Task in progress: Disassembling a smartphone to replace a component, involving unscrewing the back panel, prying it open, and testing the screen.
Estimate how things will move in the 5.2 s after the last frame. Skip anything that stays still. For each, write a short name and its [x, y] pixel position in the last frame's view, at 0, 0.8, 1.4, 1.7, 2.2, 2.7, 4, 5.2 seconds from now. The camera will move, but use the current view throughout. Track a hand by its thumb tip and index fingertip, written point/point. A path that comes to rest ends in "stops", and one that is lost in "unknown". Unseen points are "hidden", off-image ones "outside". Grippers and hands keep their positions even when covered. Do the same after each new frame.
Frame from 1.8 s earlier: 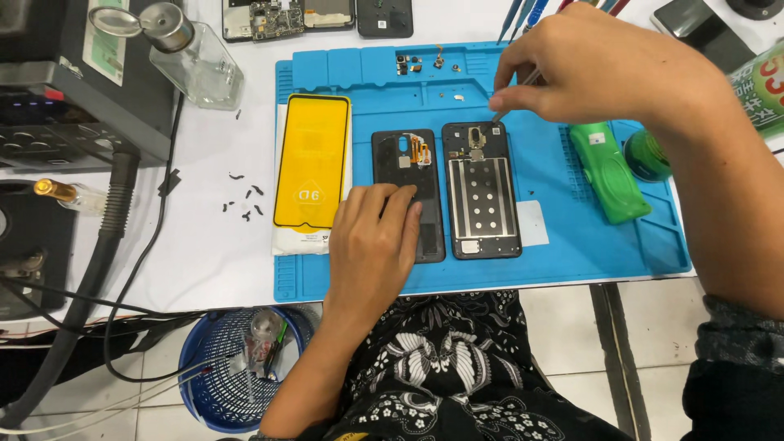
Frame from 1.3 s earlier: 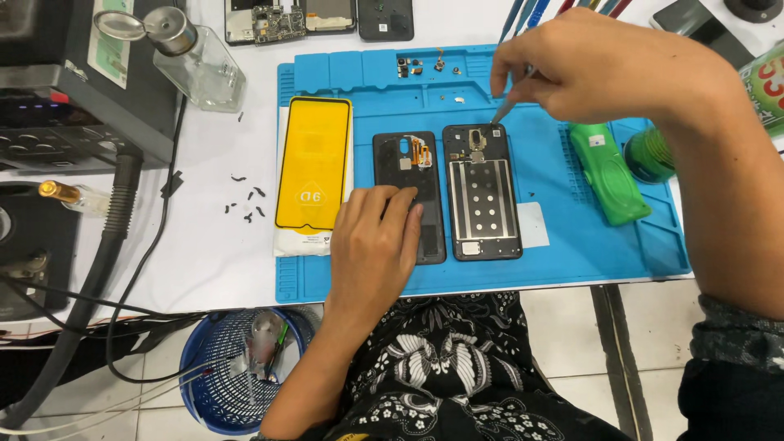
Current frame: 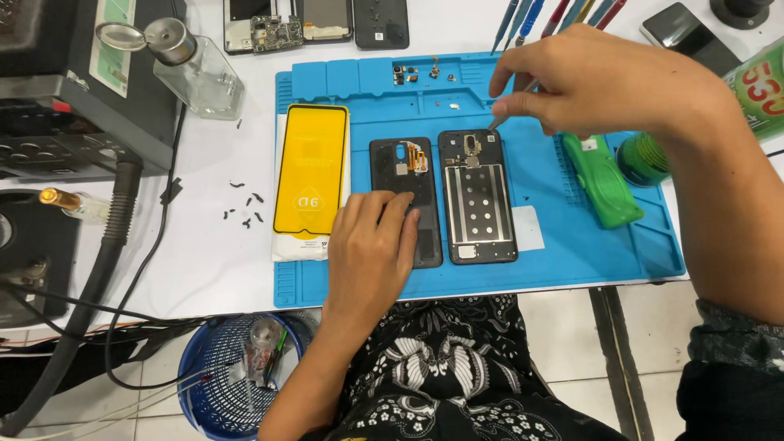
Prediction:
silver precision screwdriver: [518, 100] [467, 179] [527, 97] [528, 97] [522, 104] [525, 98] [526, 104] [489, 141]
left hand: [416, 213]/[410, 194] [433, 218]/[420, 219] [390, 209]/[403, 190] [397, 208]/[404, 191] [408, 208]/[407, 196] [408, 207]/[407, 195] [410, 209]/[407, 196] [409, 212]/[410, 203]
right hand: [498, 114]/[497, 99] [473, 176]/[456, 180] [550, 82]/[542, 89] [550, 81]/[540, 90] [527, 88]/[533, 97] [541, 91]/[518, 90] [529, 84]/[531, 103] [495, 138]/[494, 140]

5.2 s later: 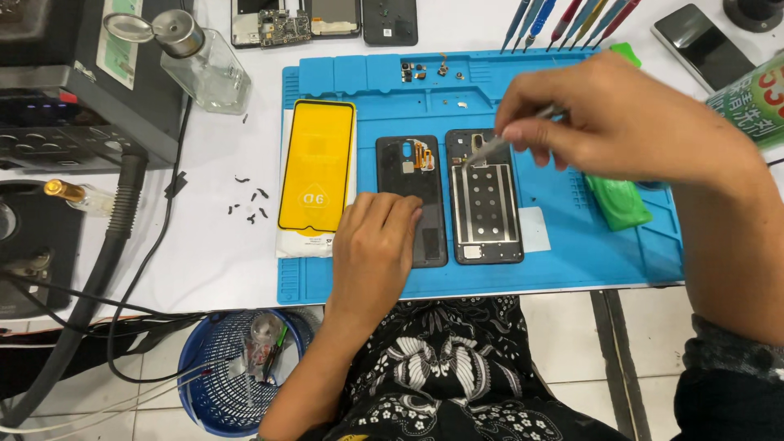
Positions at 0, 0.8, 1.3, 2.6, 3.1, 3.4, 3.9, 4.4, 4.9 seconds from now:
silver precision screwdriver: [500, 142] [518, 105] [505, 106] [517, 89] [515, 96] [517, 96] [516, 104] [519, 101] [481, 169]
left hand: [416, 212]/[418, 203] [421, 212]/[418, 194] [423, 211]/[419, 194] [424, 213]/[419, 194] [424, 212]/[419, 194] [423, 213]/[418, 194] [424, 212]/[419, 195] [423, 212]/[418, 195] [439, 219]/[424, 201]
right hand: [506, 138]/[505, 141] [524, 89]/[528, 92] [508, 88]/[516, 101] [500, 101]/[500, 77] [526, 86]/[503, 90] [536, 91]/[503, 91] [515, 86]/[526, 100] [541, 94]/[518, 94] [491, 169]/[472, 165]

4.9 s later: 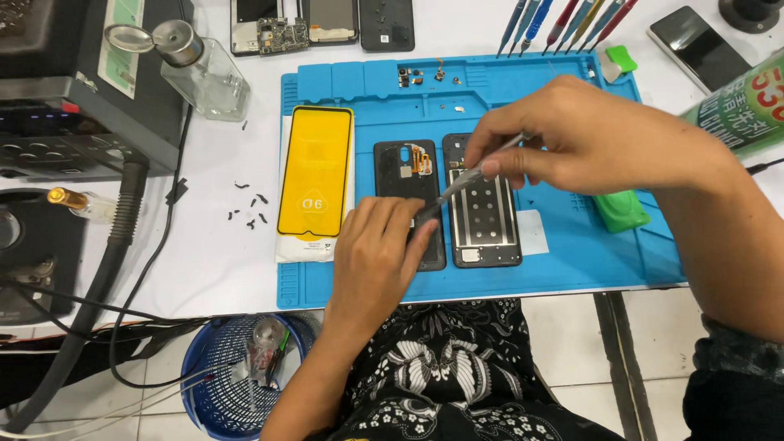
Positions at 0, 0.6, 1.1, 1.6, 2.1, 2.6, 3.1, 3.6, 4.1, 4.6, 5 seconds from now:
silver precision screwdriver: [475, 173] [492, 111] [485, 110] [473, 107] [473, 105] [475, 103] [476, 98] [478, 101] [477, 103] [485, 103] [489, 104]
left hand: [435, 223]/[420, 205] [419, 216]/[418, 196] stops
right hand: [485, 173]/[467, 169] [500, 97]/[507, 96] [489, 100]/[494, 100] [460, 91]/[497, 98] [470, 91]/[478, 102] [453, 90]/[477, 96] [482, 87]/[463, 90] [461, 84]/[477, 90] [487, 86]/[467, 94] [479, 113]/[473, 95] [503, 92]/[495, 98]

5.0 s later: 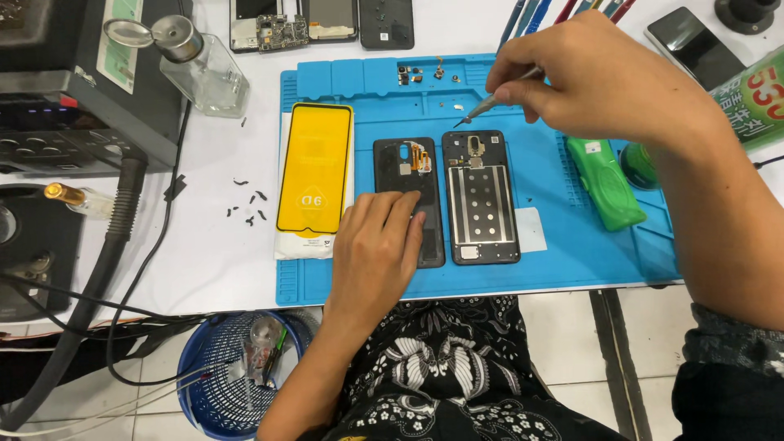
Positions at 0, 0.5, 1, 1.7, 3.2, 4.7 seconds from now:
silver precision screwdriver: [490, 102] [485, 108] [481, 106] [485, 102] [476, 202] [568, 242]
left hand: [420, 215]/[418, 192] [421, 215]/[417, 195] [421, 215]/[417, 195] [420, 216]/[417, 194] [435, 217]/[424, 198] [436, 222]/[431, 209]
right hand: [504, 89]/[495, 96] [489, 100]/[485, 106] [482, 88]/[504, 115] [470, 106]/[484, 101] [490, 206]/[470, 194] [591, 250]/[584, 238]

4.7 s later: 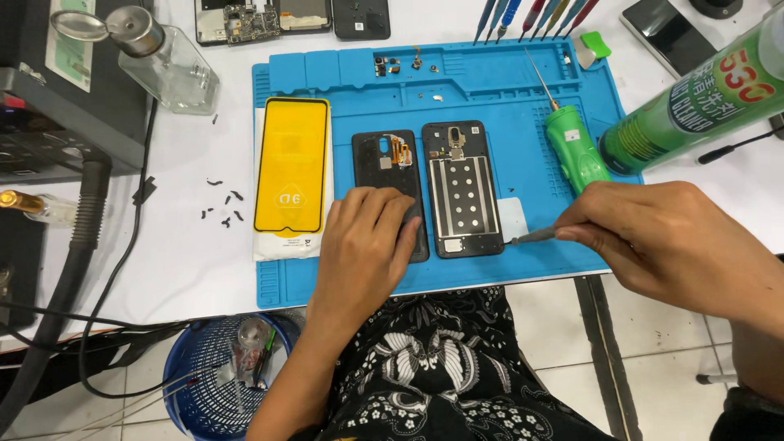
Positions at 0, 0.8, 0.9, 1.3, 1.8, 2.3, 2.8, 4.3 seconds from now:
silver precision screwdriver: [548, 233] [527, 243] [526, 243] [540, 236] [545, 235] [541, 238] [536, 240] [523, 228]
left hand: [416, 217]/[410, 204] [420, 244]/[446, 211] [419, 243]/[445, 212] [417, 242]/[444, 213] [418, 243]/[444, 211] [417, 243]/[444, 211] [417, 243]/[445, 210] [404, 216]/[412, 207]
right hand: [570, 240]/[564, 228] [595, 240]/[543, 252] [597, 240]/[544, 256] [553, 257]/[520, 222] [547, 257]/[544, 229] [564, 252]/[533, 238] [577, 244]/[530, 236] [544, 238]/[538, 227]

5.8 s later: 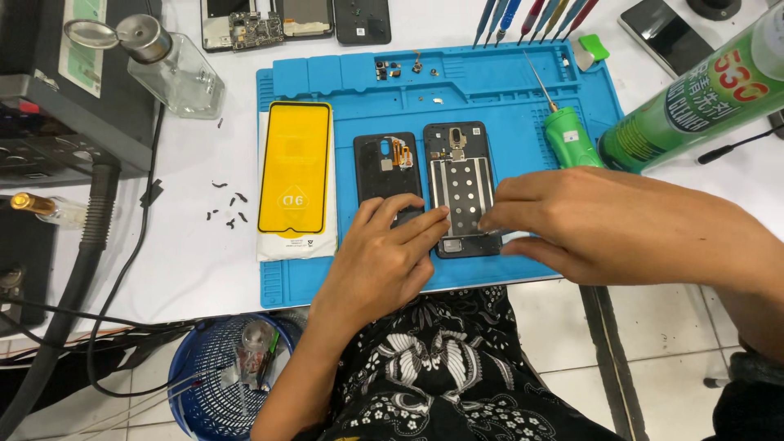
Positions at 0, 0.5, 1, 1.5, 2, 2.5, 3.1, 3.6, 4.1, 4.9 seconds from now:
silver precision screwdriver: [505, 230] [514, 222] [501, 226] [510, 219] [500, 227] [510, 226] [493, 219] [493, 225] [476, 235] [486, 229]
left hand: [428, 249]/[447, 220] [428, 249]/[447, 220] [427, 248]/[446, 221] [425, 248]/[447, 221] [427, 248]/[446, 219] [428, 247]/[446, 220] [424, 223]/[412, 229] [449, 252]/[443, 214] stops
right hand: [511, 252]/[483, 234] [501, 252]/[521, 227] [514, 226]/[542, 230] [506, 243]/[498, 211] [514, 232]/[531, 224] [528, 233]/[520, 230] [513, 222]/[498, 213] [509, 227]/[505, 221] [515, 244]/[513, 246] [502, 233]/[519, 237]

